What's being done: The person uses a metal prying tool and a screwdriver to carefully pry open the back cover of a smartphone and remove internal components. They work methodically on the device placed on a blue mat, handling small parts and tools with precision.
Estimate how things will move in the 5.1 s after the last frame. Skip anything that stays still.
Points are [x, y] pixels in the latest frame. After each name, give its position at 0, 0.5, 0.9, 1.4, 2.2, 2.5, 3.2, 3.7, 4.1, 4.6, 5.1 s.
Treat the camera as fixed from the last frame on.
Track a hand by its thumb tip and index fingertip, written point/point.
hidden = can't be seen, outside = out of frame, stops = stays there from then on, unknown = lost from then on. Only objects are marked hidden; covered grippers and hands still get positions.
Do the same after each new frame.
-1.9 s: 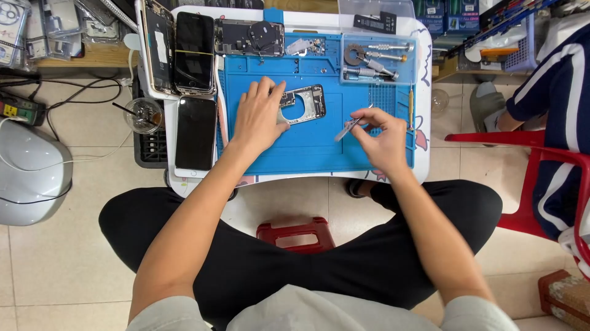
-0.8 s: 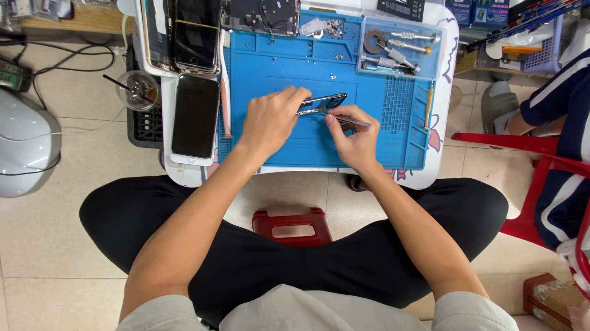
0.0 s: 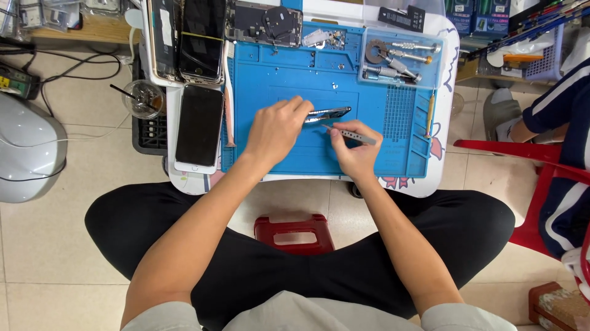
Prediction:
curved metal tweezers: [352, 135] [341, 138] [336, 139] [333, 138] [339, 139] [336, 137] [370, 135] [357, 137] stops
right hand: [332, 125]/[330, 127] [325, 124]/[322, 125] [319, 127]/[319, 127] [318, 127]/[316, 127] [325, 126]/[323, 127] [322, 126]/[320, 126] [349, 125]/[353, 119] [344, 127]/[345, 126] [342, 126]/[341, 125] [340, 127]/[339, 126] [339, 128]/[337, 129]

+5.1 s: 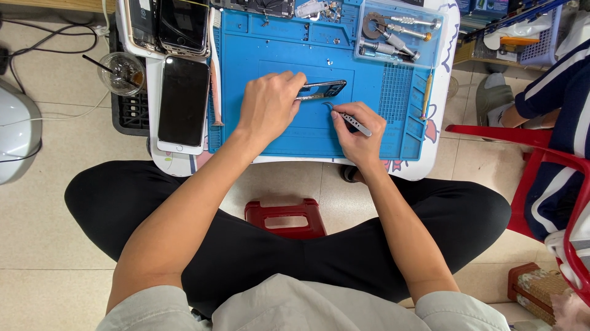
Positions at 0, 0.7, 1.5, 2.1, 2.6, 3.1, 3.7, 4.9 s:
curved metal tweezers: [351, 120] [341, 107] [350, 114] [349, 116] [345, 116] [336, 107] stops
right hand: [334, 106]/[332, 107] [323, 100]/[322, 100] [333, 102]/[331, 103] [331, 104]/[329, 105] [326, 104]/[323, 106] [318, 102]/[317, 100] stops

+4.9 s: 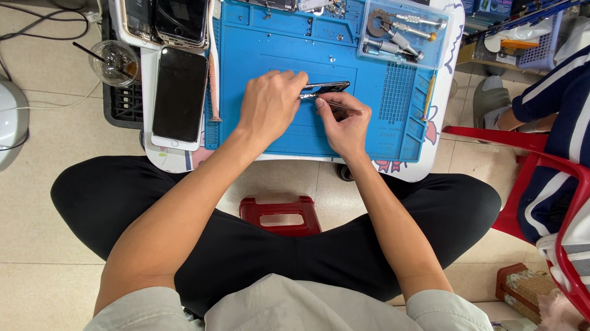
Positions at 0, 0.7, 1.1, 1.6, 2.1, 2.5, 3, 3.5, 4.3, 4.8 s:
curved metal tweezers: [336, 105] [335, 105] [364, 110] [398, 126] [393, 125] [375, 125] stops
silver precision screwdriver: [402, 42] [402, 42] [402, 42] [402, 42] [402, 42] [402, 42] [404, 44] [417, 29] [330, 81] [327, 84]
right hand: [319, 98]/[318, 97] [318, 98]/[318, 97] [337, 97]/[338, 99] [375, 111]/[375, 94] [375, 120]/[376, 103] [376, 115]/[382, 100] [418, 45]/[419, 36] [424, 33]/[426, 27] [324, 76]/[324, 81] [322, 80]/[323, 85]

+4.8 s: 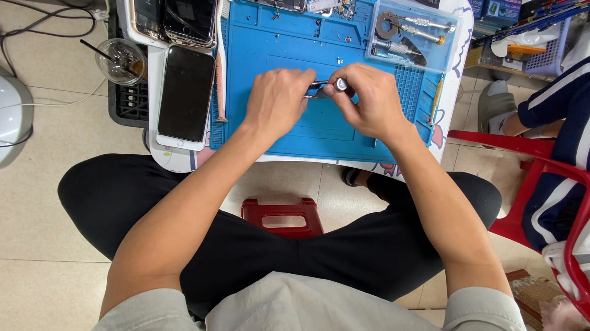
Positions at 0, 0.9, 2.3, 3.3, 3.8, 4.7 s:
silver precision screwdriver: [336, 85] [335, 84] [318, 83] [315, 84] hidden hidden
left hand: [299, 98]/[309, 83] [301, 94]/[301, 87] [298, 87]/[308, 80] [299, 91]/[296, 91] [301, 93]/[300, 88] [301, 92]/[304, 80]
right hand: [331, 82]/[332, 86] [328, 83]/[332, 85] [320, 79]/[314, 74] [316, 80]/[313, 69] [325, 75]/[313, 69] [322, 76]/[315, 63]

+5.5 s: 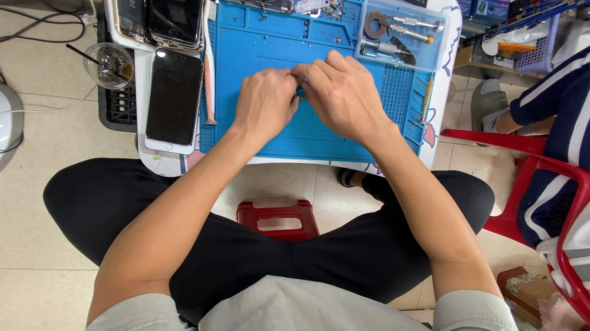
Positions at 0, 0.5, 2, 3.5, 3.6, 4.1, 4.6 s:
opened phone housing: [301, 92] [302, 92] [310, 89] stops
silver precision screwdriver: [303, 83] [303, 80] [408, 50] [403, 47] stops
left hand: [291, 94]/[290, 88] [292, 93]/[288, 90] [273, 86]/[290, 88] [276, 90]/[289, 90] [275, 88]/[288, 90] [279, 89]/[302, 78] [271, 89]/[290, 88]
right hand: [307, 75]/[300, 74] [302, 73]/[300, 72] [406, 42]/[403, 45] [307, 100]/[302, 105] [308, 100]/[300, 105] [381, 116]/[366, 105] [367, 112]/[370, 114]

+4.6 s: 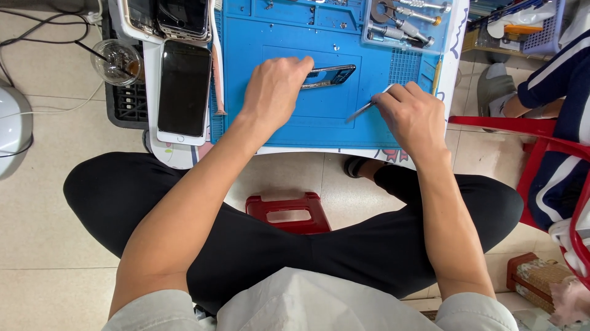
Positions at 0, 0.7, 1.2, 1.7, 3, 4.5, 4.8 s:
curved metal tweezers: [368, 106] [365, 113] [352, 112] [350, 115] [340, 93] stops
left hand: [279, 79]/[297, 78] [283, 80]/[298, 79] [288, 76]/[310, 68] [289, 75]/[310, 67] [288, 81]/[297, 81] stops
right hand: [375, 98]/[379, 100] [352, 114]/[351, 106] [338, 102]/[332, 102] [338, 107]/[329, 107] [320, 92]/[317, 90] stops

